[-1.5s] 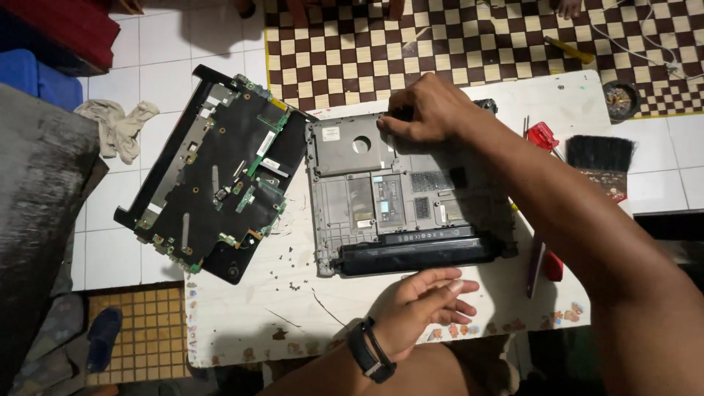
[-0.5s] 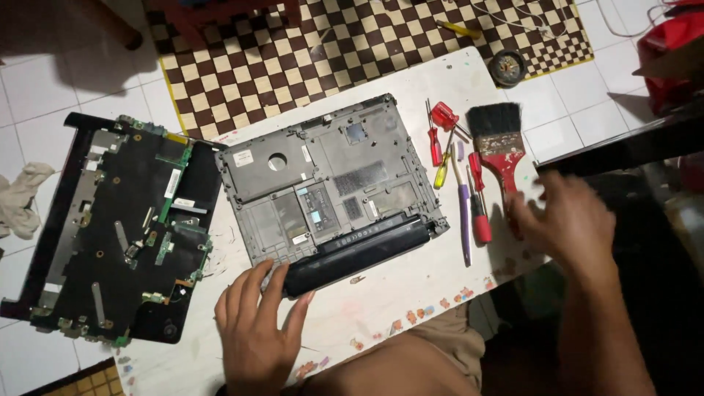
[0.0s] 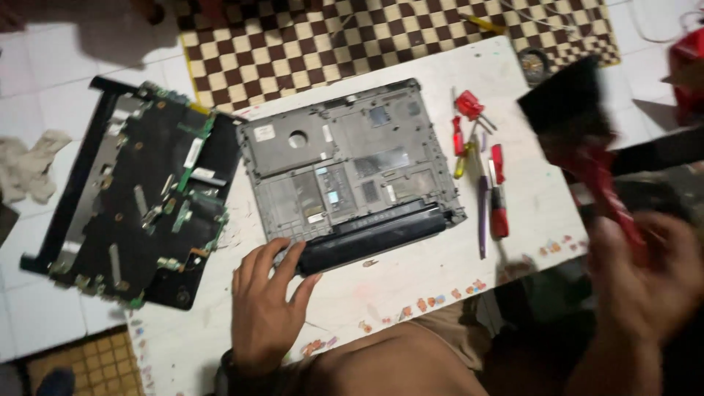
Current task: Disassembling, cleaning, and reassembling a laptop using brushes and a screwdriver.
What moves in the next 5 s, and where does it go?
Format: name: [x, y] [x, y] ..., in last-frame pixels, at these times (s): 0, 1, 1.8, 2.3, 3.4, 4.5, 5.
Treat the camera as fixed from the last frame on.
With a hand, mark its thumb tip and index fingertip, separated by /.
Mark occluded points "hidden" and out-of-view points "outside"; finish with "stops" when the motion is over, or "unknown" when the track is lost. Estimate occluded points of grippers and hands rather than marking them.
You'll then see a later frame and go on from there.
red-handled paintbrush: [588, 160] [510, 231] [371, 245] [349, 288] [353, 349] [601, 228] [527, 204]
left hand: [319, 280]/[302, 245] [311, 282]/[293, 246] [302, 282]/[290, 245] [284, 293]/[273, 235] [286, 296]/[272, 234] [310, 283]/[296, 246] [307, 285]/[295, 248]
right hand: [608, 231]/[637, 221] [534, 229]/[554, 223] [409, 287]/[404, 266] [397, 307]/[388, 291] [419, 361]/[411, 360] [648, 268]/[647, 261] [534, 209]/[548, 210]

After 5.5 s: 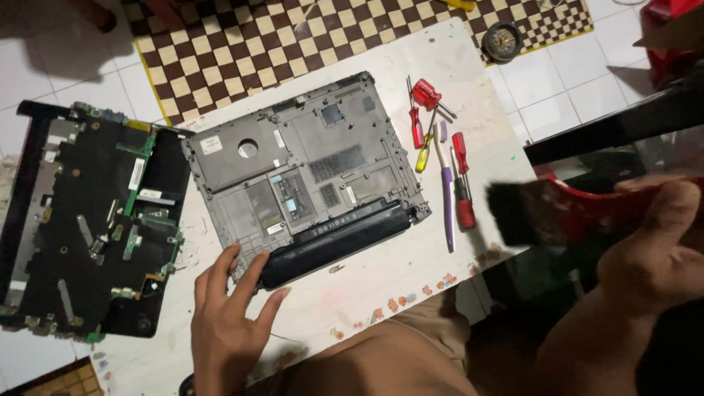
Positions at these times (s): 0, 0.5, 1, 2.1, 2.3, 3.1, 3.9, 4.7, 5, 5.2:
red-handled paintbrush: [577, 215] [509, 203] [497, 200] [469, 215] [465, 216] [469, 185] [489, 191] stops
red screwdriver with black collar: [463, 197] [463, 197] [463, 197] [463, 197] [463, 197] [463, 197] [464, 192] [541, 242] [489, 246] [469, 237]
left hand: [283, 294]/[265, 257] [282, 291]/[264, 258] [276, 286]/[253, 260] [275, 289]/[258, 262] [274, 293]/[258, 264] [279, 296]/[254, 263] [281, 296]/[257, 263] [284, 298]/[253, 266] stops
right hand: [686, 190]/[637, 194] [518, 159]/[507, 152] [505, 144]/[512, 132] [486, 155]/[495, 139] [483, 158]/[496, 140] [490, 191]/[494, 185] [459, 209]/[482, 207] [527, 249]/[556, 235] [491, 244]/[508, 230] [464, 237]/[478, 225]

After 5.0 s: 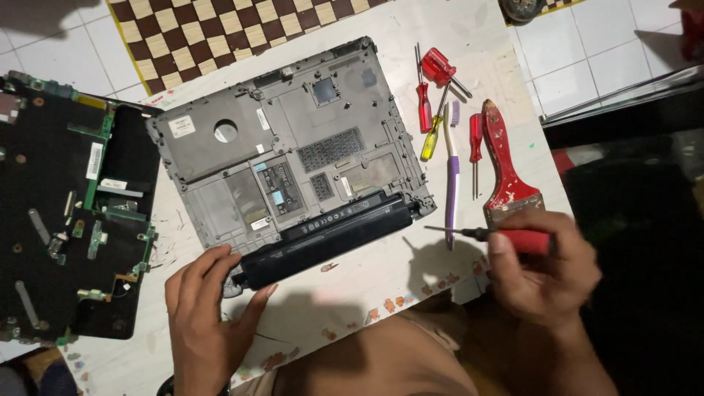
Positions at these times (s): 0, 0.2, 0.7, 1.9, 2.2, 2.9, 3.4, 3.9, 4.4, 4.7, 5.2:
red screwdriver with black collar: [493, 236] [471, 227] [464, 219] [452, 203] [444, 208] [437, 203] [433, 206] [419, 204] [424, 204] [430, 200] [437, 199]
left hand: [271, 293]/[237, 259] [272, 293]/[238, 259] [273, 293]/[241, 260] [330, 257]/[319, 213] [405, 216]/[416, 193] [401, 210]/[423, 203] [403, 211]/[423, 204] [390, 214]/[406, 207] [418, 217]/[425, 213] [434, 234]/[428, 193] [419, 217]/[432, 209]
right hand: [495, 234]/[514, 220] [465, 227]/[481, 214] [453, 216]/[464, 204] [446, 215]/[446, 198] [446, 225]/[438, 205] [424, 212]/[447, 208] [432, 214]/[429, 200] [455, 233]/[416, 205] [456, 231]/[421, 206] [441, 222]/[428, 197] [462, 234]/[433, 177]

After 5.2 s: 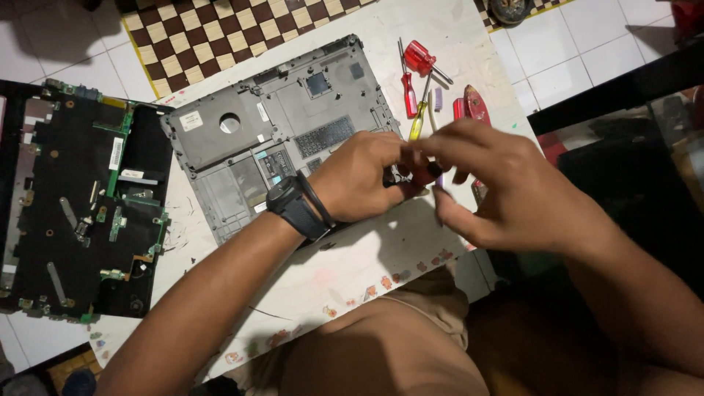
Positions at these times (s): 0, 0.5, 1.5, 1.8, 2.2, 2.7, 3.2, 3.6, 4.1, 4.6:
red screwdriver with black collar: [425, 173] [426, 170] [440, 171] [444, 168] [453, 169] [507, 178] [492, 182] [480, 181] [491, 178] [493, 182]
left hand: [408, 190]/[419, 181] [423, 192]/[410, 173] [428, 188]/[419, 173] [428, 188]/[427, 167] [441, 193]/[443, 165] [389, 231]/[369, 174] [373, 226]/[357, 177] [371, 228]/[359, 180] [411, 217]/[400, 177] [408, 210]/[404, 190]
right hand: [446, 199]/[414, 146] [419, 180]/[439, 165] [436, 184]/[428, 164] [439, 179]/[435, 162] [464, 174]/[466, 149] [535, 181]/[550, 155] [513, 181]/[528, 158] [499, 181]/[513, 158] [514, 176]/[530, 154] [518, 179]/[532, 159]

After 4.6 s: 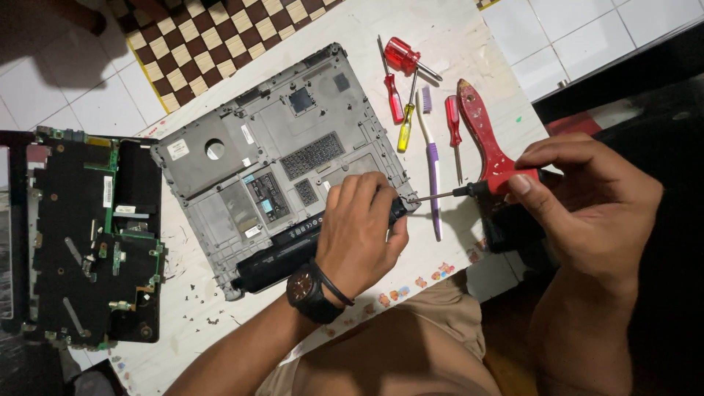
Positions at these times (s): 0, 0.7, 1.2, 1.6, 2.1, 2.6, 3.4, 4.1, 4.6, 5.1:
red screwdriver with black collar: [488, 187] [494, 187] [491, 185] [490, 183] [494, 183] [489, 186] [483, 186] [473, 180] [447, 185] [423, 191]
small black laptop connector part: hidden [383, 192] [382, 202] [384, 195] [387, 197] [390, 203] [391, 204] [321, 193] [94, 289] [106, 258]
left hand: [401, 219]/[394, 198] [381, 205]/[382, 184] [375, 206]/[380, 193] [377, 201]/[381, 191] [380, 189]/[382, 194] [381, 193]/[385, 197] [386, 197]/[385, 201] [303, 192]/[306, 194] [85, 298]/[85, 297] [92, 263]/[94, 267]
right hand: [517, 184]/[531, 160] [522, 184]/[540, 160] [519, 182]/[536, 159] [517, 179]/[533, 159] [523, 179]/[539, 159] [517, 182]/[533, 159] [510, 182]/[525, 160] [506, 175]/[515, 151] unknown

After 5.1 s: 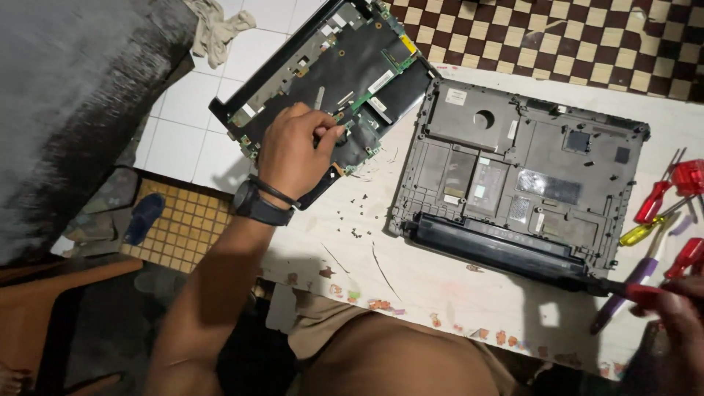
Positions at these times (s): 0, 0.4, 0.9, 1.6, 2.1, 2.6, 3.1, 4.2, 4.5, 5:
red screwdriver with black collar: [629, 290] [489, 229] [427, 217] [488, 231] outside outside [680, 290] [652, 268] [644, 266] [637, 265]
left hand: [335, 131]/[331, 134] [350, 212]/[358, 196] [353, 222]/[353, 217] [360, 215]/[361, 210] [454, 255]/[458, 200] [476, 259]/[483, 211] [465, 267]/[482, 228] [471, 262]/[471, 236] [472, 263]/[486, 225] [478, 265]/[502, 224]
right hand: [674, 304]/[671, 285] [515, 236]/[532, 216] [445, 221]/[455, 206] [510, 239]/[530, 220] outside outside [676, 312]/[680, 286] [637, 304]/[648, 272] [631, 310]/[644, 272] [625, 302]/[636, 271]

